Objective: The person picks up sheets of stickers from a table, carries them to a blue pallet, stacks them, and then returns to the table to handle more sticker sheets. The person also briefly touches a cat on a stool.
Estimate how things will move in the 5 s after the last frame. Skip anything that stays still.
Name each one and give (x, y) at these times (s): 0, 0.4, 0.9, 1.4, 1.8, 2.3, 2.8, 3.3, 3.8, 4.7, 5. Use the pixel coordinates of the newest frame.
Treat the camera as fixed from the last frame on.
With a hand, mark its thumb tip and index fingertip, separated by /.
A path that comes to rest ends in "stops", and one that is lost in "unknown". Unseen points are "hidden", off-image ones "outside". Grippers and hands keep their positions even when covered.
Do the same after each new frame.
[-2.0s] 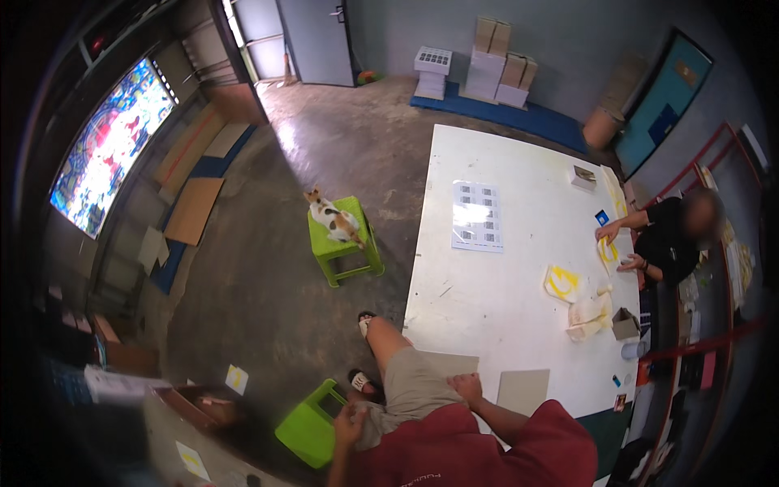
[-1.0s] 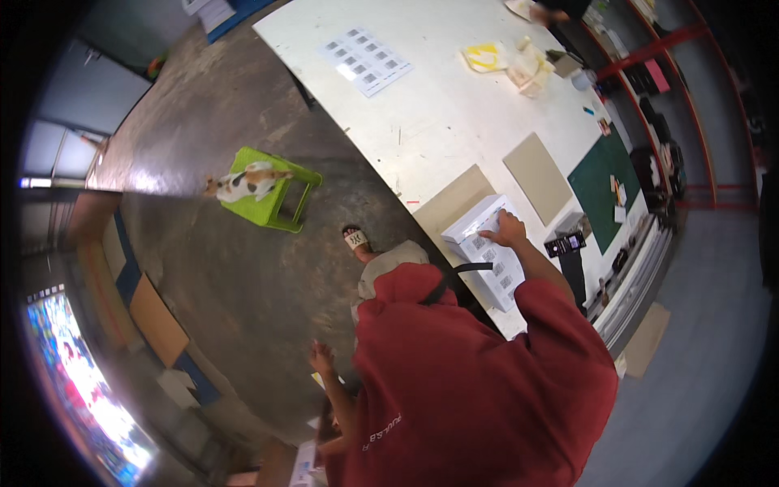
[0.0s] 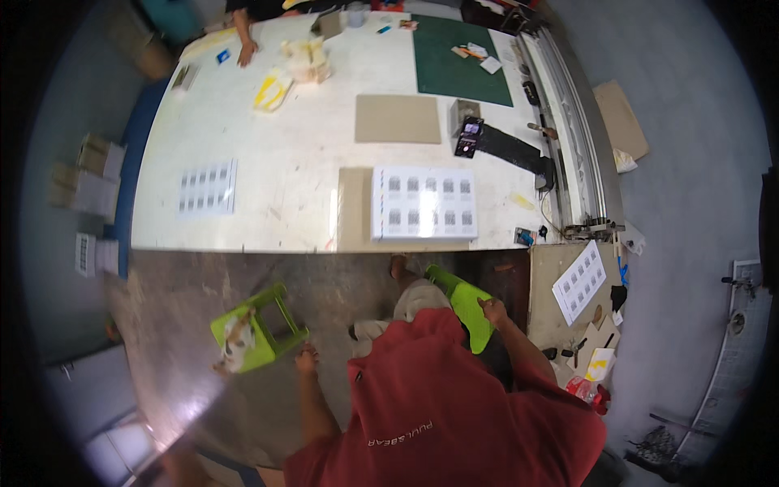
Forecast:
thick stack of printed sticker sheets: (424, 203) (424, 203) (424, 203) (424, 203) (418, 212) (416, 216) (415, 215) (415, 216) (414, 217) (423, 215) (427, 217)
green plastic stool: (466, 306) (486, 281) stops
left hand: (307, 343)/(310, 345) (355, 229)/(340, 228) (379, 220)/(360, 214) (377, 219)/(363, 214) (359, 191)/(366, 202) (369, 186)/(363, 195) (371, 185)/(368, 196) (368, 186)/(364, 195) (369, 186)/(365, 197) (364, 181)/(375, 186) (364, 182)/(376, 187)
right hand: (477, 300)/(485, 304) (479, 210)/(485, 210) (450, 151)/(465, 140) (456, 164)/(473, 161) (464, 178)/(452, 196) (457, 165)/(460, 172) (450, 158)/(463, 161) (453, 161)/(461, 169) (453, 160)/(462, 174) (466, 193)/(462, 198) (477, 196)/(469, 200)

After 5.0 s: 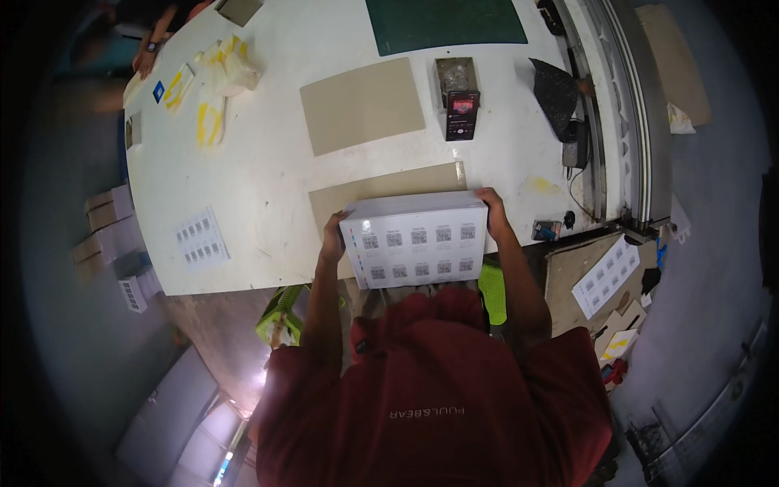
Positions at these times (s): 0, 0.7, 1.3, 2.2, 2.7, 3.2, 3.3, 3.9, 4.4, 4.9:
thick stack of printed sticker sheets: (416, 241) (399, 244) (403, 258) (404, 264) (405, 261) (410, 258) (414, 257) (397, 265) (400, 267) (406, 259)
left hand: (337, 210)/(354, 208) (306, 241)/(329, 232) (312, 254)/(337, 239) (317, 249)/(340, 236) (311, 248)/(333, 232) (305, 252)/(309, 229) (337, 253)/(311, 227) (373, 250)/(357, 244) (373, 265)/(355, 250) (320, 254)/(336, 238)
right hand: (481, 191)/(473, 191) (469, 204)/(452, 204) (480, 215)/(455, 212) (476, 213)/(454, 210) (492, 210)/(464, 205) (487, 216)/(461, 215) (490, 216)/(463, 218) (421, 243)/(438, 221) (436, 252)/(444, 235) (487, 224)/(463, 216)

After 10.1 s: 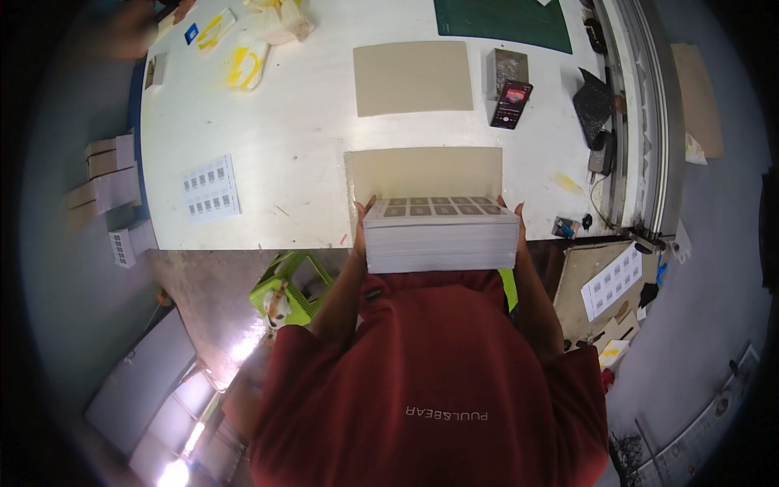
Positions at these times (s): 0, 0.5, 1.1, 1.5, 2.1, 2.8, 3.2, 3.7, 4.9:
thick stack of printed sticker sheets: (441, 234) (442, 234) (437, 233) (437, 234) (438, 237) (406, 343) (373, 395) (336, 411) (247, 423)
left hand: (355, 205)/(378, 197) (362, 199)/(381, 198) (377, 204)/(380, 223) (380, 202)/(392, 222) (372, 211)/(390, 213) (341, 370)/(328, 335) (351, 416)/(336, 394) (343, 432)/(336, 420) (255, 436)/(251, 425)
right hand: (522, 204)/(495, 196) (519, 200)/(492, 196) (495, 200)/(486, 212) (495, 201)/(480, 211) (498, 205)/(482, 210) (476, 320)/(453, 261) (386, 382)/(360, 350) (310, 396)/(302, 381) (232, 413)/(227, 401)

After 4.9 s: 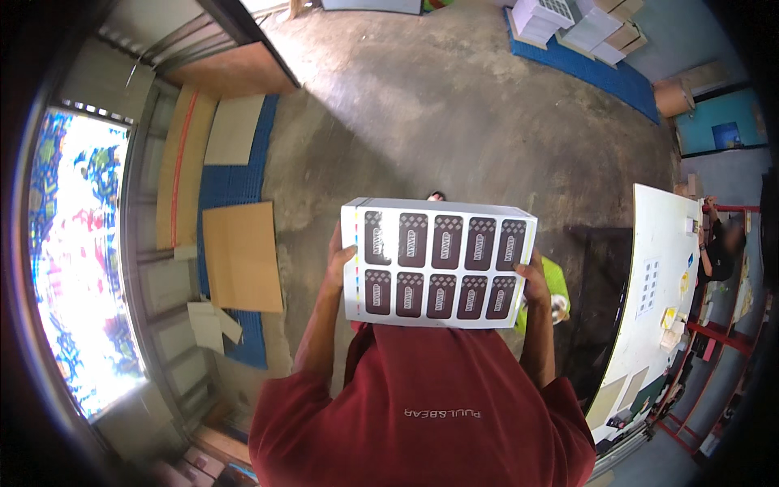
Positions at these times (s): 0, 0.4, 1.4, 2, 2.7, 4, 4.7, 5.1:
thick stack of printed sticker sheets: (438, 264) (500, 112) (580, 1) outside outside stops
left hand: (353, 249)/(358, 217) (412, 110)/(417, 97) outside outside outside (583, 73)/(577, 73) (607, 71)/(602, 74) (627, 33)/(621, 34)
right hand: (517, 269)/(511, 238) (556, 147)/(546, 130) (607, 38)/(599, 39) (601, 16)/(595, 19) (571, 8)/(567, 11) (637, 119)/(638, 125) (646, 74)/(646, 78) (638, 46)/(638, 48)

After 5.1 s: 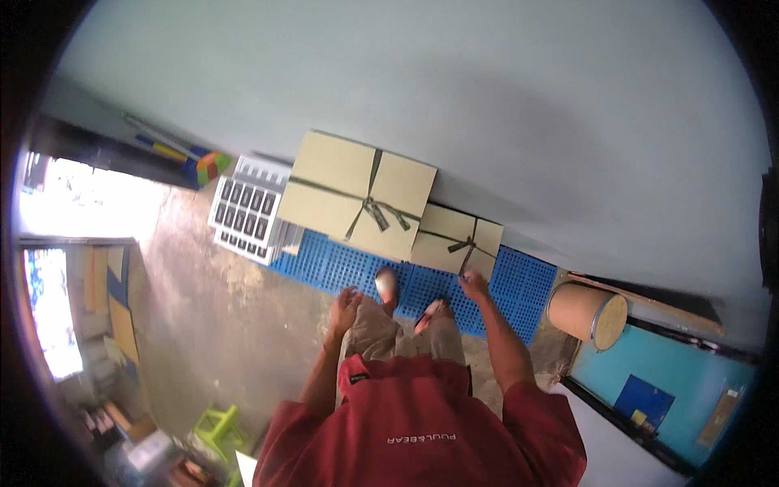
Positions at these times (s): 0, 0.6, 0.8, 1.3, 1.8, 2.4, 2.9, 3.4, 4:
smaller tied bundle of brown cardboard: (458, 242) (450, 241) (446, 244) (501, 278) (511, 283) (497, 279) (471, 297) stops
left hand: (357, 296)/(351, 289) (419, 436)/(413, 439) (420, 412)/(417, 413) (398, 398)/(389, 398) (372, 379)/(358, 377) (388, 400)/(380, 399) (418, 429)/(420, 433) (341, 367)/(343, 367) (218, 238)/(215, 233)
right hand: (456, 280)/(464, 278) (451, 250)/(458, 247) (455, 249)/(459, 242) (509, 286)/(512, 280) (525, 303)/(529, 299) (516, 296)/(523, 288) (466, 323)/(472, 318) (350, 273)/(356, 271) (284, 223)/(296, 216)

